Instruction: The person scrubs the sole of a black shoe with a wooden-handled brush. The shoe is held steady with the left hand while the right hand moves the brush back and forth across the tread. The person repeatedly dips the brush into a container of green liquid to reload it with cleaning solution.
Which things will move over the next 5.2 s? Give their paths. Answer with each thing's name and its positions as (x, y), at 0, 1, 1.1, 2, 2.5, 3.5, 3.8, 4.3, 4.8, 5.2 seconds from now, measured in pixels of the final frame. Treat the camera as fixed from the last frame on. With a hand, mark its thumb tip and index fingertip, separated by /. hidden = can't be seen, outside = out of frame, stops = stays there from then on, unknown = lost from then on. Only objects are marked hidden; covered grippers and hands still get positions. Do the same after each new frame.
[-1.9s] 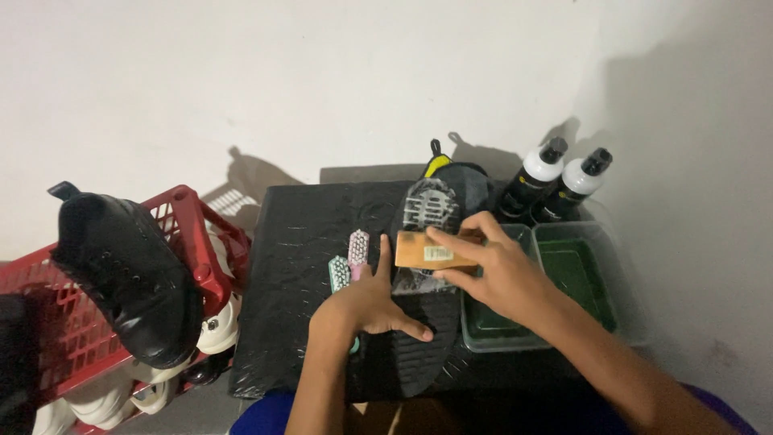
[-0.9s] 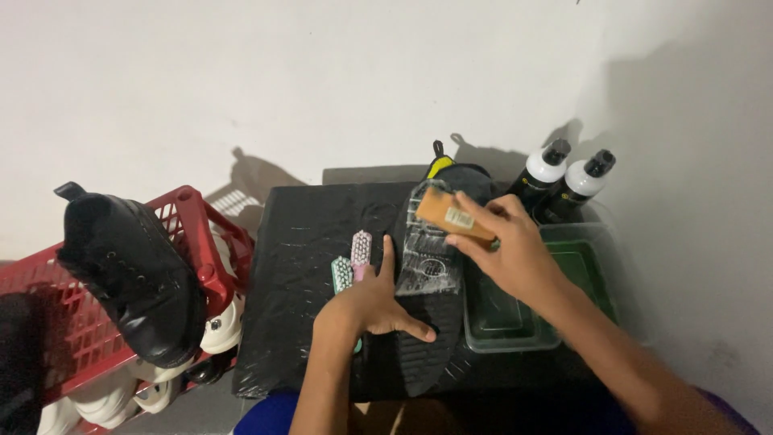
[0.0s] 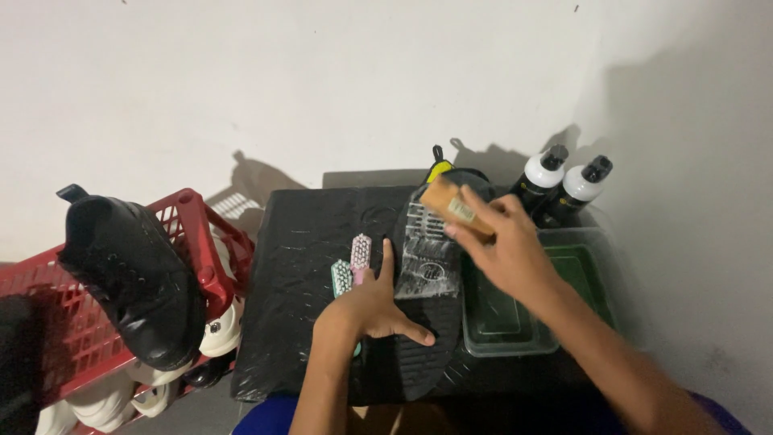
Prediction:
wooden scrub brush with barcode label: (459, 208) (450, 211) (452, 217) (435, 274) (434, 284) (461, 260) (463, 259) (463, 274) (470, 276) (480, 257)
right hand: (458, 236)/(463, 193) (449, 237)/(452, 193) (450, 245)/(451, 200) (444, 301)/(428, 256) (443, 313)/(427, 267) (469, 287)/(453, 242) (469, 285)/(457, 238) (474, 302)/(455, 255) (480, 306)/(462, 257) (489, 284)/(472, 236)

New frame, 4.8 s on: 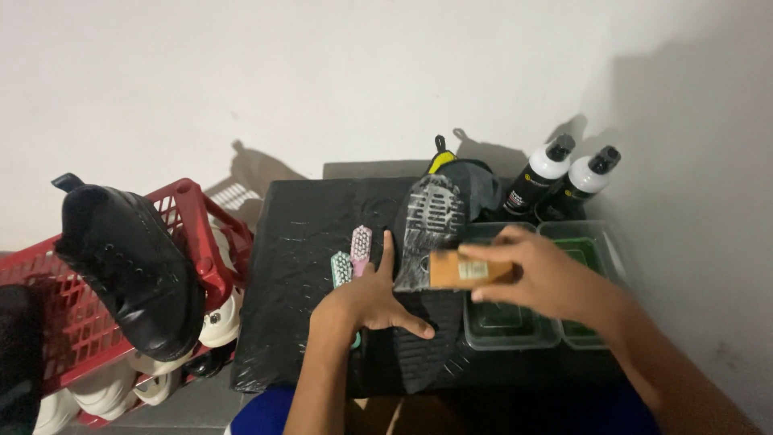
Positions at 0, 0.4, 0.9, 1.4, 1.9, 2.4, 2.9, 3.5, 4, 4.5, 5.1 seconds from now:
wooden scrub brush with barcode label: (471, 269) (482, 250) (479, 243) (478, 225) (486, 208) (485, 228) (494, 235) (498, 242) (491, 233) (467, 206) (458, 185)
right hand: (481, 299)/(463, 250) (490, 277)/(474, 228) (488, 265)/(474, 221) (482, 251)/(474, 202) (486, 234)/(488, 187) (492, 251)/(481, 202) (504, 259)/(490, 215) (506, 266)/(492, 222) (496, 257)/(485, 211) (469, 229)/(470, 183) (453, 210)/(464, 170)

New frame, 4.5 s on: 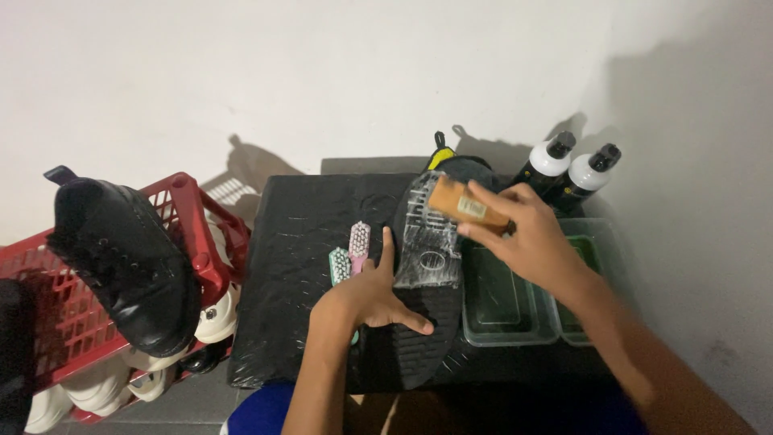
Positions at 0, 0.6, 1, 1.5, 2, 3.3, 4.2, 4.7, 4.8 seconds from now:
wooden scrub brush with barcode label: (469, 205) (459, 184) (446, 205) (448, 224) (446, 233) (448, 252) (448, 258) (451, 249) (447, 260)
right hand: (470, 229)/(471, 183) (454, 209)/(466, 169) (444, 227)/(446, 184) (450, 252)/(446, 203) (452, 260)/(442, 214) (455, 278)/(441, 233) (456, 287)/(440, 239) (459, 276)/(445, 226) (456, 289)/(441, 239)

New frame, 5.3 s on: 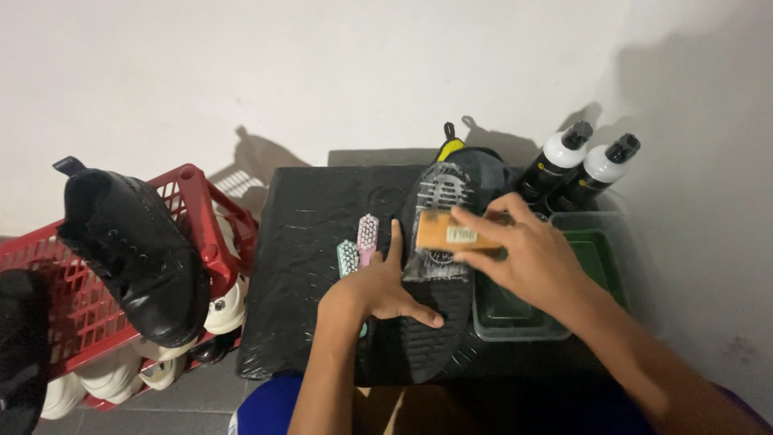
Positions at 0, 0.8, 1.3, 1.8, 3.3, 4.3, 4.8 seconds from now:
wooden scrub brush with barcode label: (459, 233) (462, 221) (463, 224) (460, 236) (445, 265) (450, 254) (453, 261)
right hand: (468, 258)/(454, 211) (469, 243)/(460, 202) (472, 245)/(459, 207) (469, 262)/(454, 215) (450, 294)/(435, 244) (458, 282)/(443, 237) (458, 289)/(445, 241)

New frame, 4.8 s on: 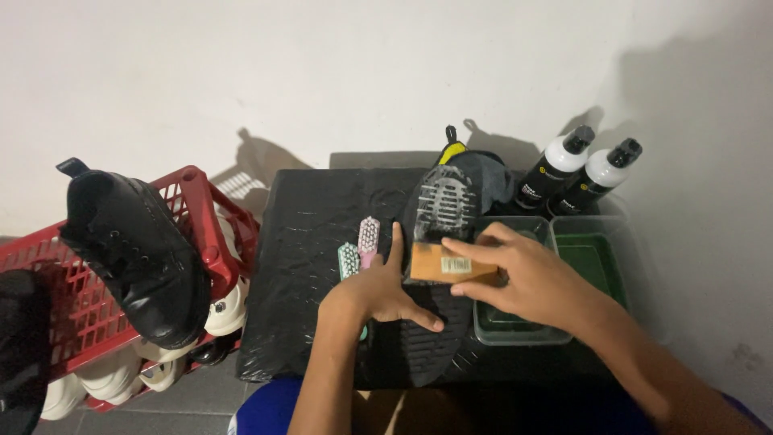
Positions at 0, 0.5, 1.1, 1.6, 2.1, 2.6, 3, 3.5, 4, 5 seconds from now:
wooden scrub brush with barcode label: (454, 263) (459, 247) (457, 237) (455, 237) (450, 237) (464, 227) (465, 238) (468, 241) (478, 231) (482, 227)
right hand: (459, 292)/(446, 243) (466, 273)/(453, 227) (466, 262)/(454, 222) (464, 259)/(447, 220) (459, 261)/(444, 221) (472, 252)/(459, 211) (473, 263)/(457, 221) (478, 266)/(460, 222) (485, 257)/(472, 211) (492, 254)/(480, 207)

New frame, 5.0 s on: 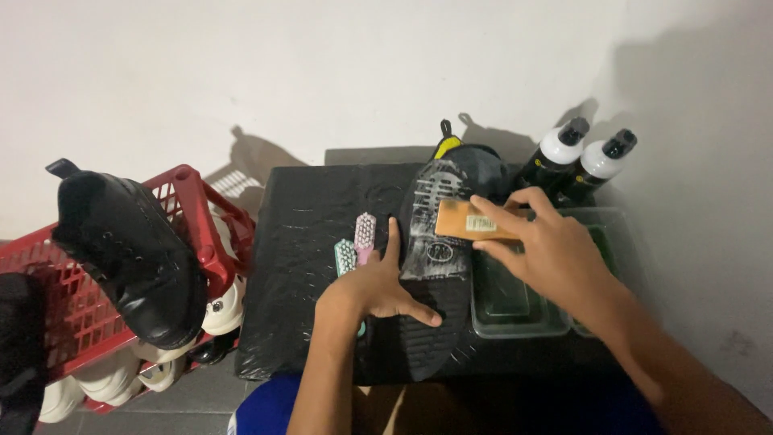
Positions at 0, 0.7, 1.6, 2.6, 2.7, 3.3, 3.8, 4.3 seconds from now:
wooden scrub brush with barcode label: (478, 221) (469, 234) (486, 218) (479, 238) (480, 225) (479, 236) (496, 225) (491, 220)
right hand: (489, 248)/(476, 202) (480, 260)/(463, 211) (495, 247)/(484, 198) (485, 264)/(474, 213) (488, 251)/(477, 202) (484, 259)/(470, 213) (502, 253)/(494, 204) (499, 245)/(487, 199)

